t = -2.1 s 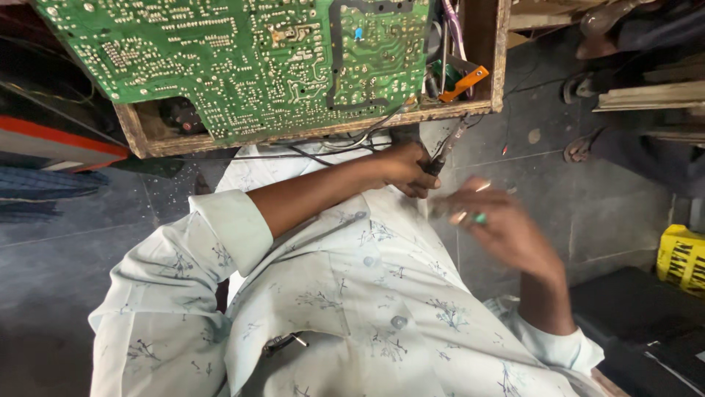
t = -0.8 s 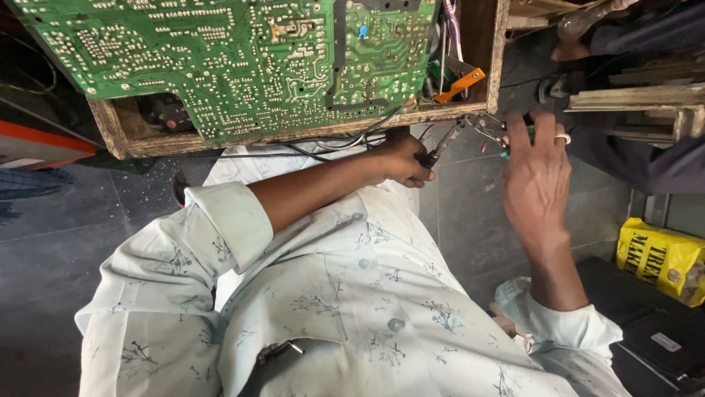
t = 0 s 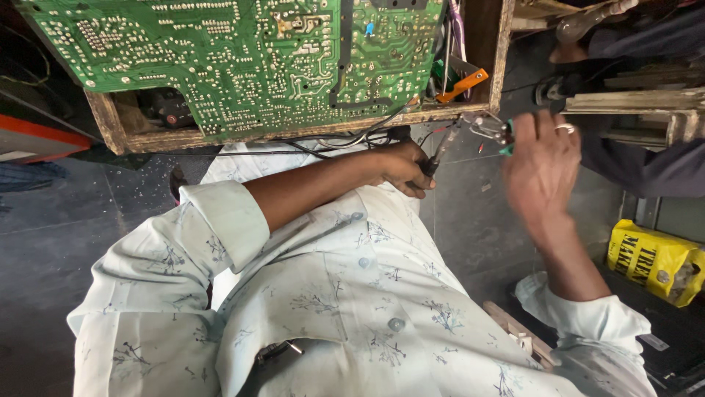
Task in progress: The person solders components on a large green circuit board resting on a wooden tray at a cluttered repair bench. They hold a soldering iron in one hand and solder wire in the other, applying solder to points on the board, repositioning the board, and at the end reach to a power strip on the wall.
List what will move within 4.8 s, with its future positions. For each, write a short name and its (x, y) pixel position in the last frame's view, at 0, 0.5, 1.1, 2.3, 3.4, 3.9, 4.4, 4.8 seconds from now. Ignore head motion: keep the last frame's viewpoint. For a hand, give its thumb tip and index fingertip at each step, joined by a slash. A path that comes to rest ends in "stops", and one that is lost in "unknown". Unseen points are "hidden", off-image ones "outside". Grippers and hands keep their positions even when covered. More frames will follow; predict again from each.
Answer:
right hand: (514, 150)/(518, 129) (504, 146)/(502, 124) (532, 150)/(527, 102) (520, 135)/(518, 128) (521, 127)/(518, 115) (521, 135)/(512, 98) stops

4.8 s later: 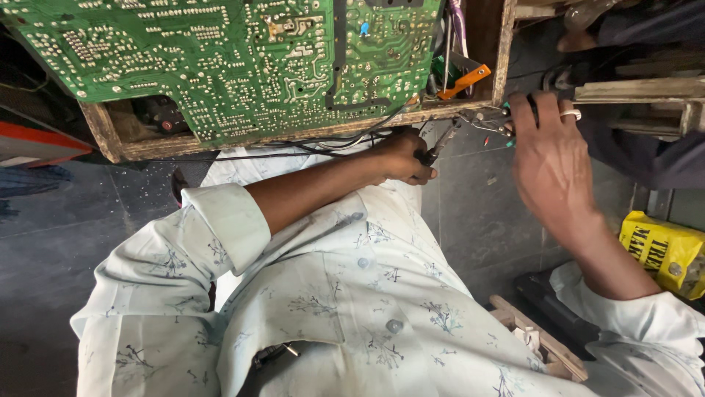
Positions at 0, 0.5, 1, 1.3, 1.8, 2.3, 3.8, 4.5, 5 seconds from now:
soldering iron: (438, 146) (439, 146) (438, 146) (438, 147) (441, 148) (441, 148) (441, 143) (443, 152) (447, 170)
green-handled wire cutters: (503, 124) (504, 125) (502, 125) (503, 127) (507, 130) (510, 130) (529, 126) (514, 122) (513, 119)
left hand: (433, 177)/(421, 171) (436, 176)/(425, 170) (436, 179)/(425, 173) (436, 180)/(424, 174) (437, 179)/(424, 174) (438, 179)/(427, 173) (437, 167)/(433, 160) (436, 184)/(448, 177) (433, 208)/(445, 214)
right hand: (521, 132)/(516, 100) (521, 130)/(518, 105) (524, 131)/(522, 122) (527, 133)/(519, 117) (528, 159)/(516, 109) (537, 145)/(536, 102) (550, 155)/(545, 97) (534, 131)/(540, 91) (534, 121)/(541, 84)

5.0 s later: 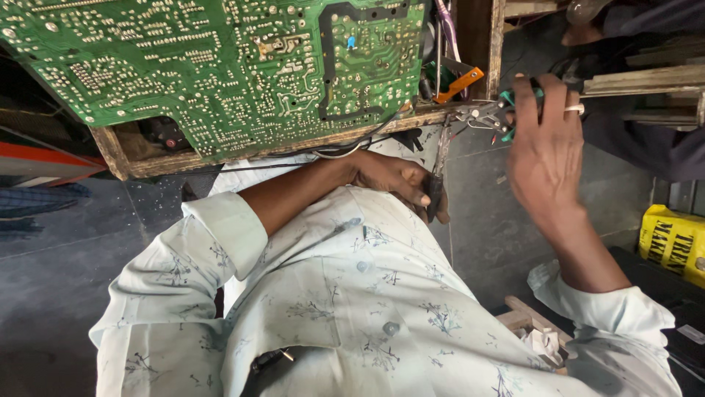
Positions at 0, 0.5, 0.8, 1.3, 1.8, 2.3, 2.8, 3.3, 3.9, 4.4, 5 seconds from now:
soldering iron: (438, 169) (440, 169) (440, 169) (441, 170) (442, 171) (445, 168) (444, 169) (445, 170) (445, 166) (450, 143) (448, 141)
green-handled wire cutters: (498, 117) (496, 116) (494, 117) (497, 118) (503, 117) (512, 115) (507, 117) (504, 114) (514, 112) (514, 125) (515, 124)
left hand: (426, 206)/(439, 212) (427, 207)/(439, 214) (425, 207)/(439, 214) (424, 208)/(441, 216) (426, 206)/(440, 214) (427, 206)/(438, 215) (426, 205)/(438, 213) (426, 205)/(439, 214) (428, 202)/(436, 208) (439, 173)/(436, 165) (438, 169)/(433, 160)
right hand: (519, 118)/(523, 82) (515, 117)/(517, 85) (514, 120)/(513, 91) (524, 121)/(522, 110) (531, 125)/(524, 117) (533, 144)/(523, 89) (533, 129)/(527, 97) (532, 117)/(528, 104) (537, 133)/(528, 92) (532, 155)/(524, 107) (537, 149)/(526, 106)

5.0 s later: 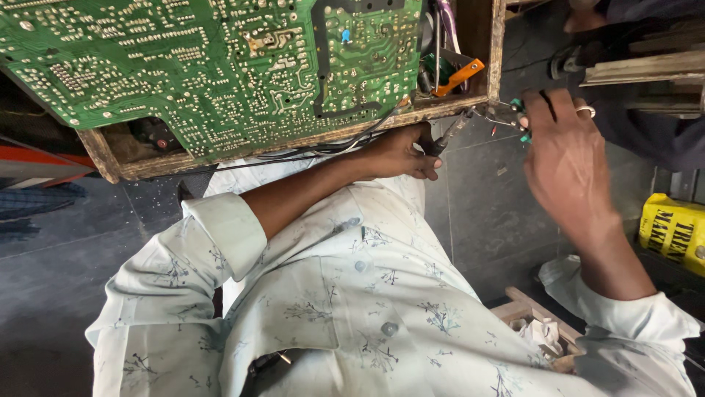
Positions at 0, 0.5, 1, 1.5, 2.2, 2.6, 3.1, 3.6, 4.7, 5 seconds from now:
green-handled wire cutters: (515, 117) (516, 113) (519, 113) (514, 111) (533, 109) (532, 112) (534, 115) (540, 112) (554, 103) (531, 113)
left hand: (437, 163)/(432, 154) (437, 161)/(432, 153) (437, 162)/(431, 154) (436, 161)/(434, 151) (442, 161)/(429, 154) (445, 161)/(433, 148) (445, 161)/(434, 139) (445, 162)/(429, 145) stops
right hand: (538, 142)/(526, 98) (540, 131)/(529, 90) (543, 121)/(537, 93) (545, 114)/(540, 107) (560, 137)/(553, 71) (554, 142)/(566, 68) (561, 148)/(572, 70) (567, 143)/(586, 69) (562, 122)/(568, 69) (543, 137)/(542, 82)

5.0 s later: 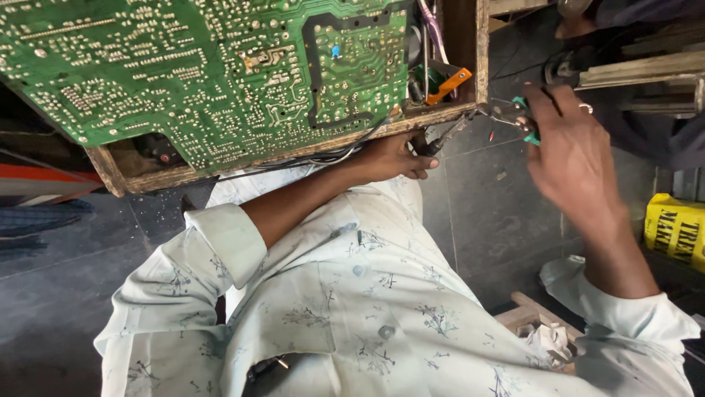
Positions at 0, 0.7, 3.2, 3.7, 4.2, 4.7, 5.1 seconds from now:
soldering iron: (444, 137) (433, 147) (423, 168) (427, 164) (430, 155) (436, 165) (438, 155)
green-handled wire cutters: (520, 118) (558, 81) hidden hidden (461, 49) stops
blue-handled metal file: hidden hidden hidden hidden (510, 50) (477, 168) (620, 87)
pink toothbrush: (433, 31) (433, 31) (418, 57) (419, 51) (435, 77) stops
left hand: (435, 164)/(429, 152) (432, 174)/(427, 164) (421, 199)/(420, 191) (423, 198)/(421, 189) (424, 190)/(422, 182) (427, 194)/(427, 186) (428, 190)/(423, 181)
right hand: (533, 140)/(529, 87) (539, 91)/(564, 94) (415, 31)/(431, 13) (447, 61)/(465, 44) (566, 69)/(579, 63) (461, 186)/(456, 183) (579, 117)/(551, 119)

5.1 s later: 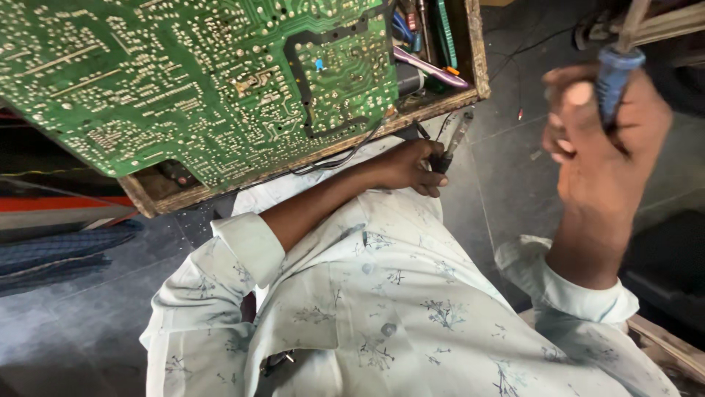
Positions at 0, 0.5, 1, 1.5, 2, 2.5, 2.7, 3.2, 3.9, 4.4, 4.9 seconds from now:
blue-handled metal file: (621, 57) (506, 156) (497, 155) (507, 142) (491, 156) (469, 147) (473, 141) (478, 142) (455, 117) (451, 129) (467, 118)
left hand: (444, 182)/(439, 173) (445, 172)/(435, 165) (447, 160)/(431, 158) (456, 162)/(441, 159) (451, 175)/(441, 168) (451, 164)/(438, 159) (451, 161)/(437, 157) (451, 156)/(435, 153) (449, 157)/(432, 153) (451, 164)/(438, 161) (450, 169)/(443, 162)
right hand: (579, 94)/(553, 99) (506, 172)/(513, 172) (501, 171)/(496, 169) (506, 159)/(513, 143) (496, 172)/(503, 152) (473, 164)/(482, 139) (480, 160)/(486, 138) (478, 158)/(483, 135) (463, 142)/(471, 115) (456, 149)/(467, 124) (470, 142)/(481, 116)

